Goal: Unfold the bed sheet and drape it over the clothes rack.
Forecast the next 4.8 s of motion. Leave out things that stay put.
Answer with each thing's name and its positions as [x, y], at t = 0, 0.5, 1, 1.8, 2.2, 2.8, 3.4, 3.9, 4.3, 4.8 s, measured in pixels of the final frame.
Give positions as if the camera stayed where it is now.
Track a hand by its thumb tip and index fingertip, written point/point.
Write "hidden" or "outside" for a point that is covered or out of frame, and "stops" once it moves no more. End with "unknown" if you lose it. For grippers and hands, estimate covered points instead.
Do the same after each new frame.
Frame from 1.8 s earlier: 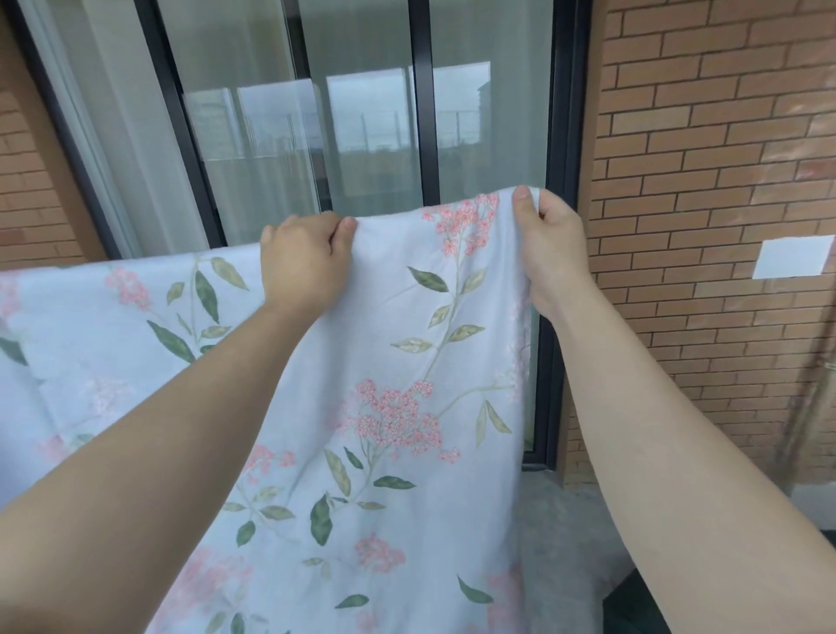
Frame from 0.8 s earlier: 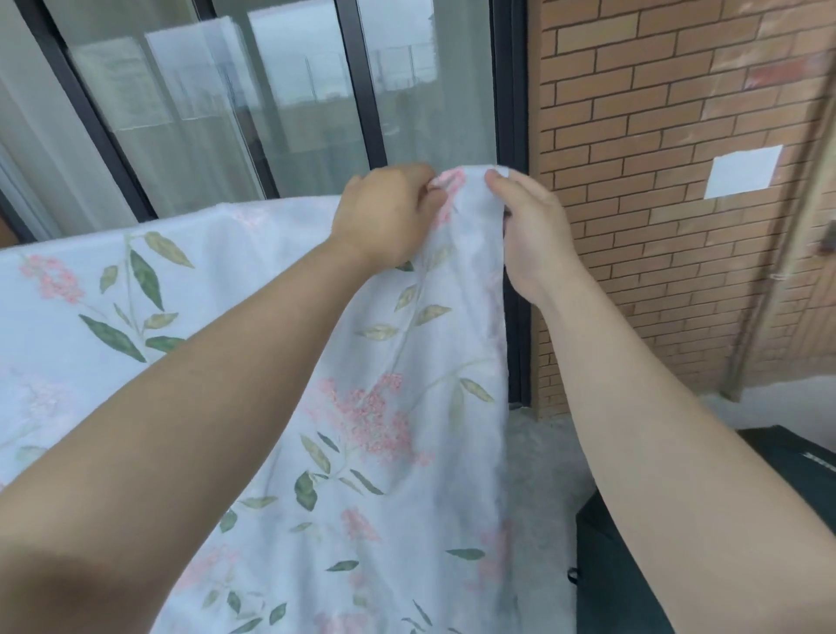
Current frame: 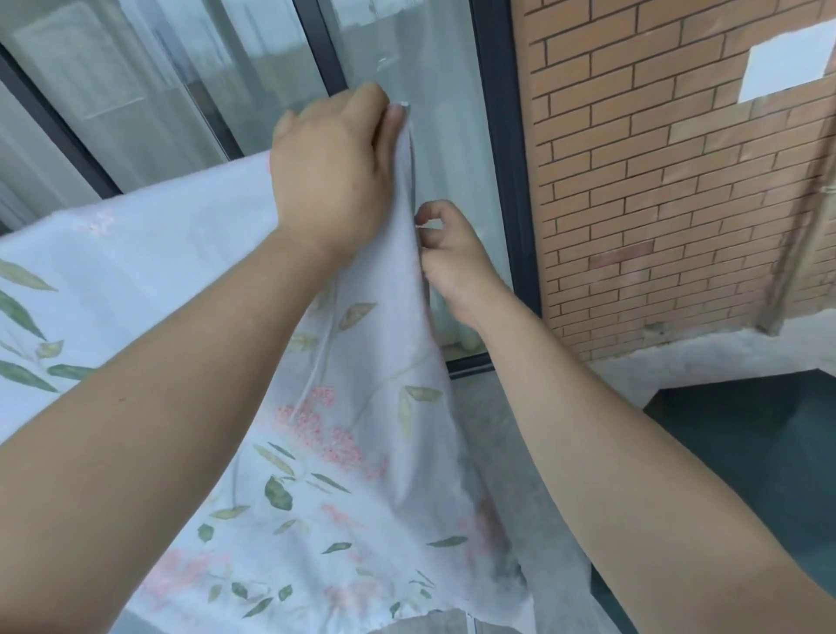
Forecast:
white floral bed sheet: [298, 392] [311, 375] hidden hidden hidden [133, 432] [89, 379] stops
left hand: [389, 98]/[371, 132] [376, 66]/[356, 102] unknown
right hand: [404, 256]/[403, 229] [504, 382]/[494, 392] unknown

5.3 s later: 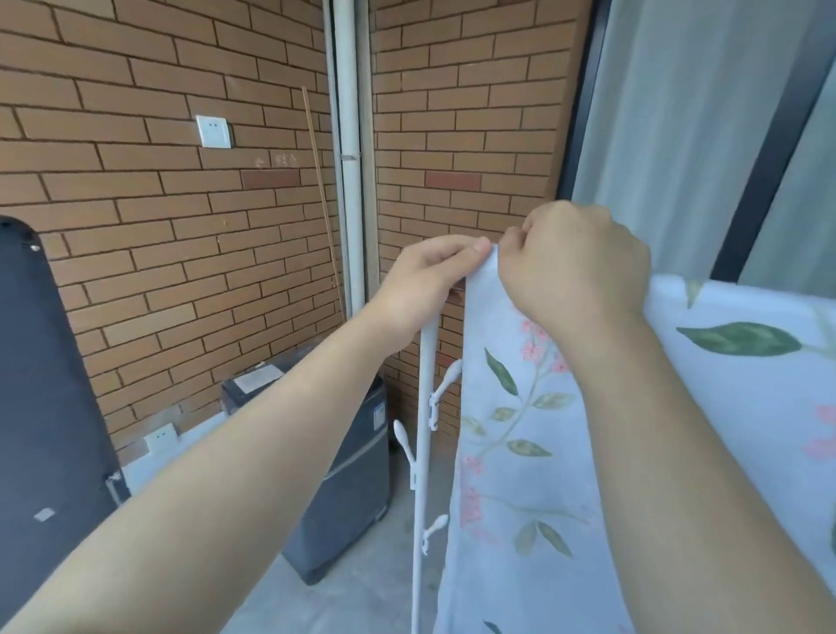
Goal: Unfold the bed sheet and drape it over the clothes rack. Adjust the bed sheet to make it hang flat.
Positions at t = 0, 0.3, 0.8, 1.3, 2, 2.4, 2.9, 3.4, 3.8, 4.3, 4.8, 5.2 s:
white floral bed sheet: [718, 418] [692, 438] [673, 557] [566, 535] [398, 430] [446, 454] [494, 451] [436, 361] [409, 338] [391, 337] [369, 332] [375, 343]
left hand: [478, 242]/[492, 253] [482, 246]/[496, 255] [491, 246]/[484, 265] [453, 238]/[436, 265] [444, 279]/[462, 255] [471, 361]/[469, 373] [505, 389]/[492, 396] [471, 335]/[484, 350] [434, 284]/[451, 300] [405, 302]/[434, 287] [421, 318]/[398, 306] [414, 317]/[407, 306]
right hand: [531, 226]/[534, 249] [535, 222]/[549, 256] [546, 232]/[545, 273] [491, 222]/[489, 273] [408, 283]/[438, 305] [433, 300]/[452, 304] [457, 353]/[474, 346] [432, 331]/[423, 344] [419, 287]/[432, 310] [413, 308]/[386, 324] [379, 302]/[339, 319] [393, 315]/[372, 309]

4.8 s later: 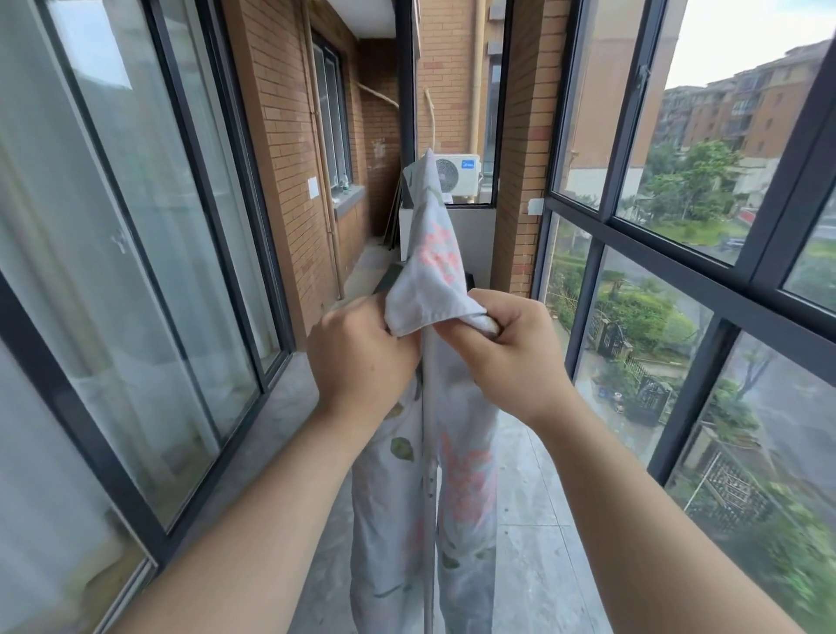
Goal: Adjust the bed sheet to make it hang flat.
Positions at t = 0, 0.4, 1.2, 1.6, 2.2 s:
left hand: [399, 324]/[388, 343] [413, 319]/[410, 316] [423, 404]/[392, 379] [354, 387]/[338, 455] [422, 428]/[417, 458]
right hand: [440, 317]/[493, 345] [434, 321]/[463, 313] [478, 374]/[499, 389] [509, 372]/[543, 404] [441, 430]/[473, 433]

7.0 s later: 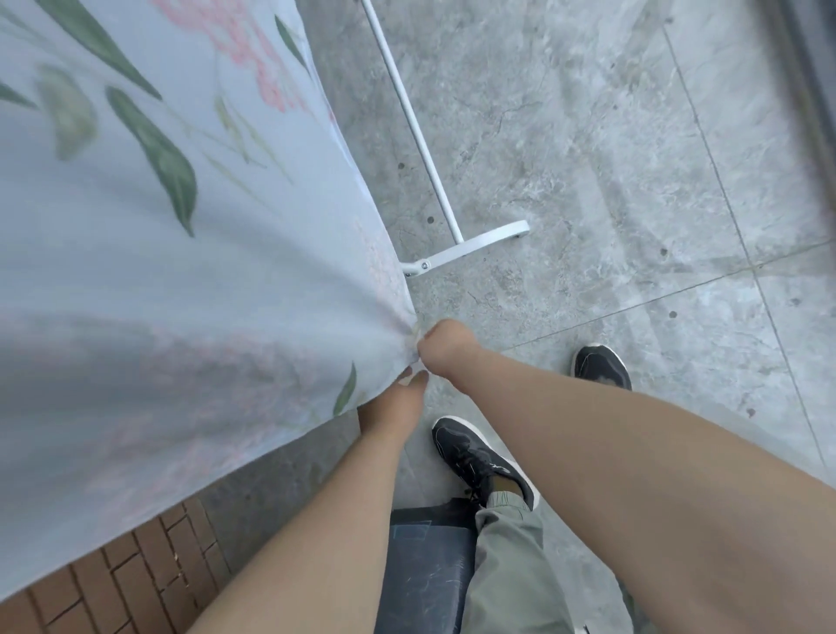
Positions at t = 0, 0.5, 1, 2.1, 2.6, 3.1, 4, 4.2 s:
white floral bed sheet: [176, 268] outside outside outside outside outside outside outside
left hand: [422, 369]/[418, 372] [518, 339]/[520, 353] [401, 58]/[403, 85] [266, 55]/[261, 61] [245, 49]/[244, 34] [260, 72]/[246, 60] outside outside
right hand: [433, 349]/[429, 351] [521, 223]/[507, 240] outside outside outside outside outside outside

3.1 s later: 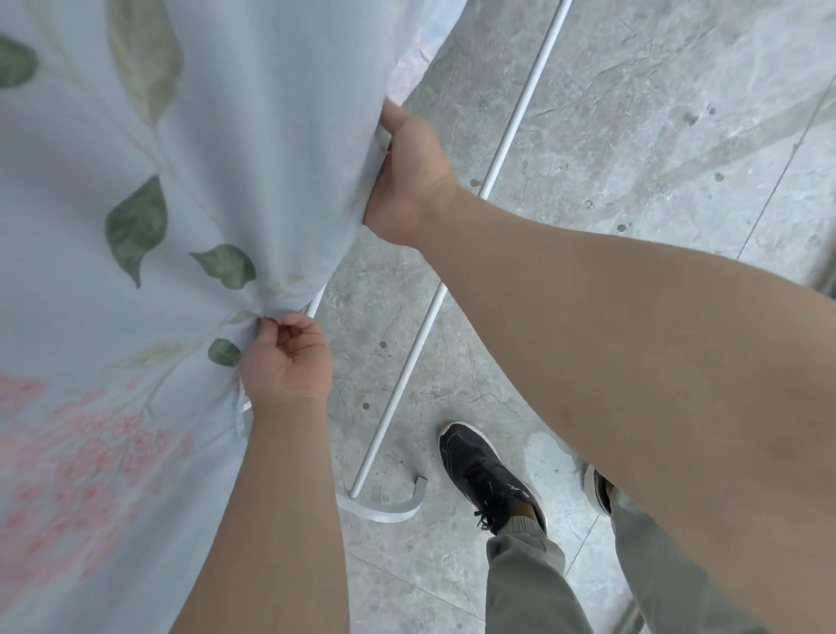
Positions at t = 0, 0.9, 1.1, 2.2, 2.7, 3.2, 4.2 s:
white floral bed sheet: [170, 242] outside outside outside outside outside outside
left hand: [280, 312]/[271, 305] [355, 207]/[362, 190] [446, 97]/[456, 101] outside outside outside outside
right hand: [377, 103]/[344, 131] outside outside/[465, 15] outside outside outside outside

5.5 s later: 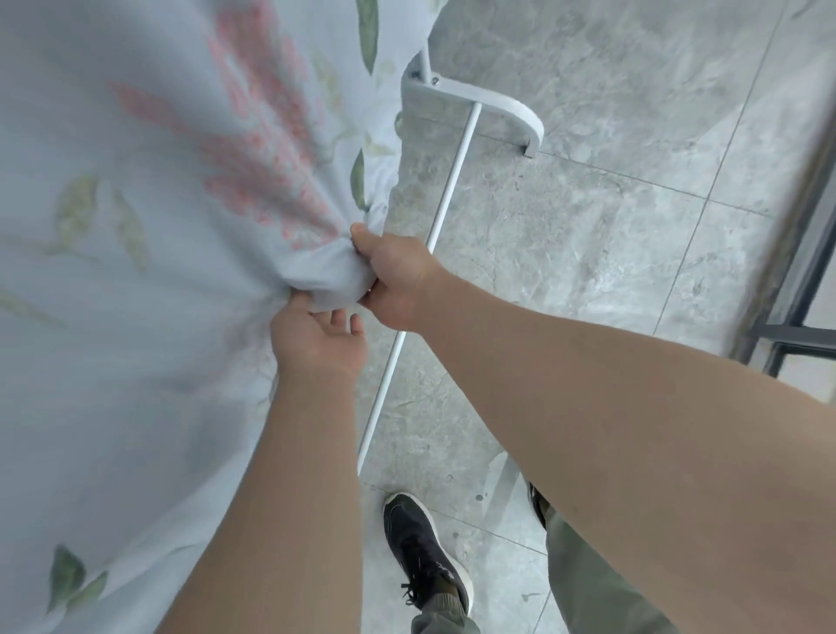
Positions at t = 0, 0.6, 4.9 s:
white floral bed sheet: [170, 248] [224, 114] [215, 18]
right hand: [348, 232]/[342, 241] [419, 106]/[406, 121] [465, 83]/[453, 64]

